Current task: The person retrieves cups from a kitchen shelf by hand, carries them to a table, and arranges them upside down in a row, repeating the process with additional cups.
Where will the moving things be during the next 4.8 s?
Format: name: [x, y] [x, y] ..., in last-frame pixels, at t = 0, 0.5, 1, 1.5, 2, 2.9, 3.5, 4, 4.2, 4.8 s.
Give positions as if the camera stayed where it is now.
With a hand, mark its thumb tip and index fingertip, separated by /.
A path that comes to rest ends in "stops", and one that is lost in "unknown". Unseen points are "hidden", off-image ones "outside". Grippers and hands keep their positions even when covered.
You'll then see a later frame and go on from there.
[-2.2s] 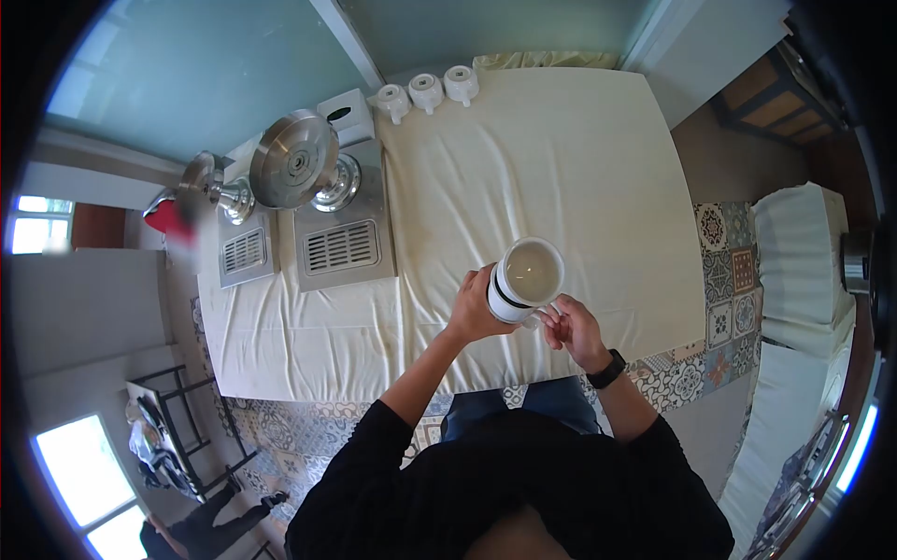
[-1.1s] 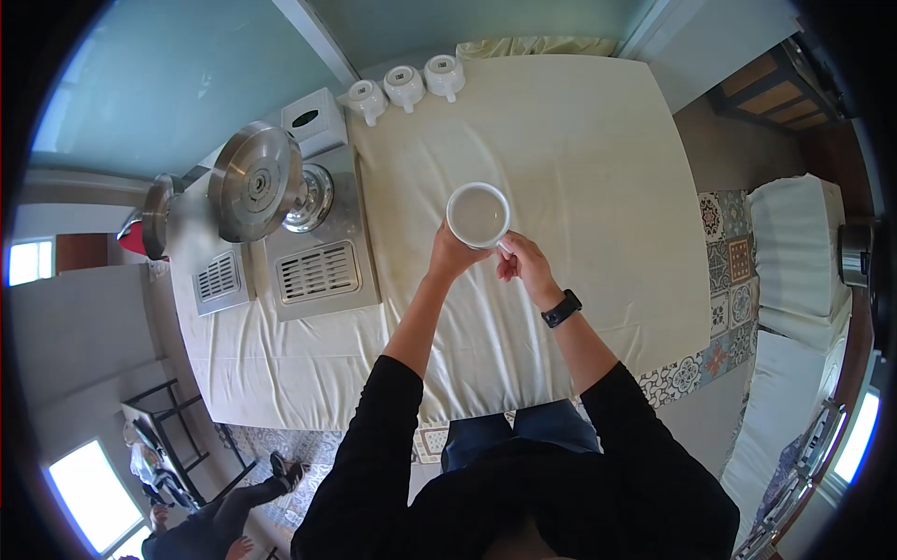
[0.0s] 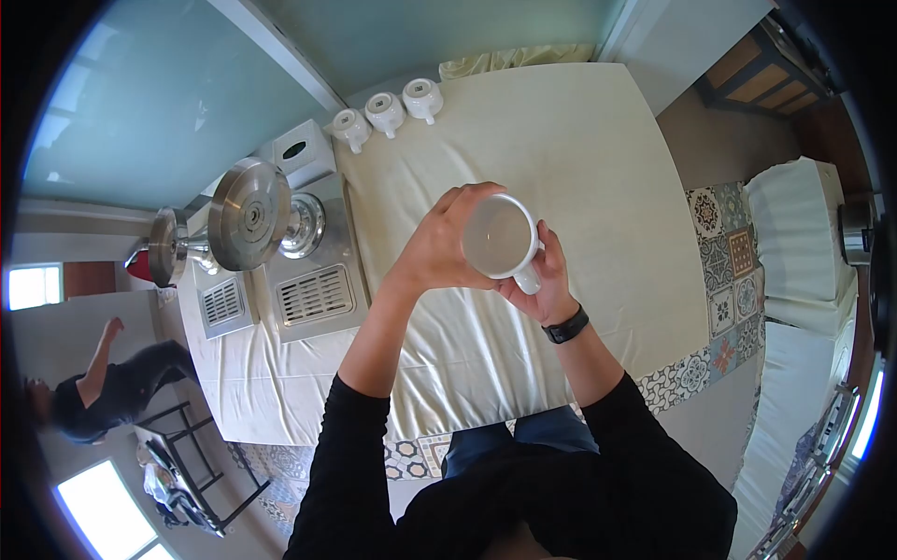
white ceramic cup: [500, 238] [537, 173] [464, 95] [463, 87] stops
white ceramic cup: hidden [462, 242] [462, 242] [462, 242] [462, 242] [462, 242] [456, 239] [498, 153] stops
left hand: [499, 270]/[498, 188] [408, 246]/[392, 227] stops
right hand: [542, 219]/[496, 217] [555, 163]/[548, 157] [457, 103]/[466, 73] [453, 96]/[463, 67] [456, 87]/[474, 71] [509, 186]/[505, 188] [455, 263]/[443, 213] [523, 152]/[502, 150] [526, 147]/[506, 145] [517, 148]/[512, 157]

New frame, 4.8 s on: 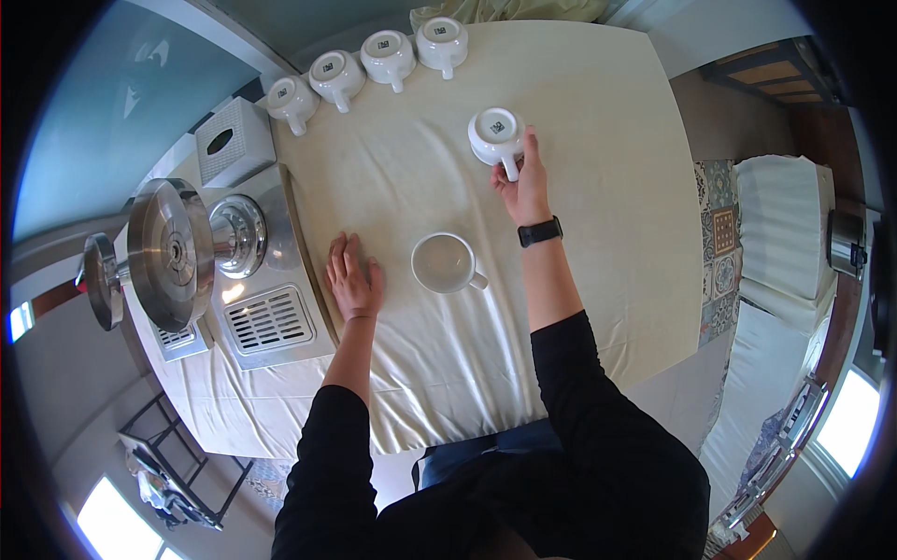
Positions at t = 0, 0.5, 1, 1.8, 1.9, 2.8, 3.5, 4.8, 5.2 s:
white ceramic cup: [496, 136] [499, 140] [500, 126] [493, 31] [494, 33] [498, 47] stops
white ceramic cup: [443, 263] [443, 263] [443, 263] [443, 263] [443, 263] [443, 263] [437, 268] [445, 211] [447, 211]
right hand: [519, 135]/[509, 142] [476, 156]/[522, 144] [487, 141]/[528, 106] [478, 51]/[514, 20] [480, 52]/[515, 21] [459, 135]/[459, 104] [441, 288]/[418, 247] [438, 203]/[436, 193] [470, 223]/[434, 198]

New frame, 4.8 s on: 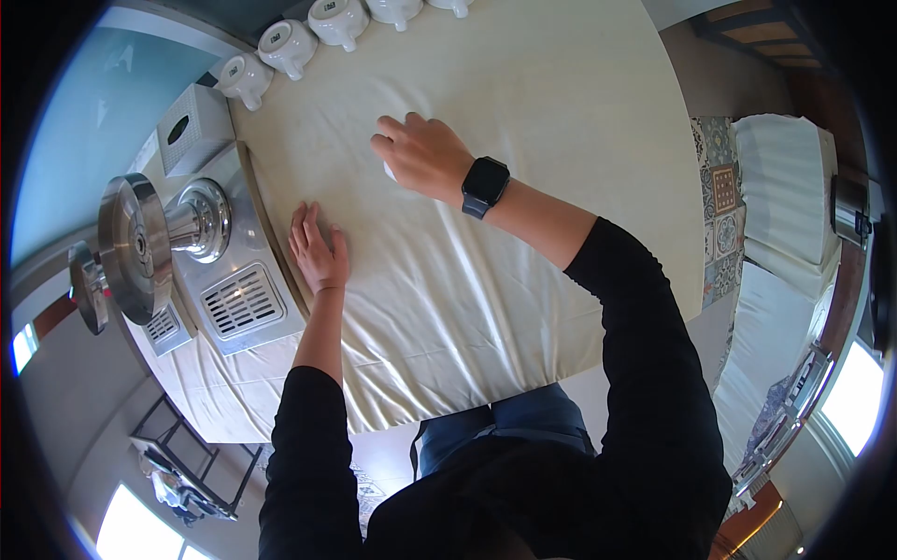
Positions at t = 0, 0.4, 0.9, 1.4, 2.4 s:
white ceramic cup: [404, 167] [408, 166] [486, 84] [517, 44] outside
right hand: [393, 157]/[391, 147] [433, 177]/[390, 154] [477, 107]/[485, 55] [507, 53]/[527, 15] outside

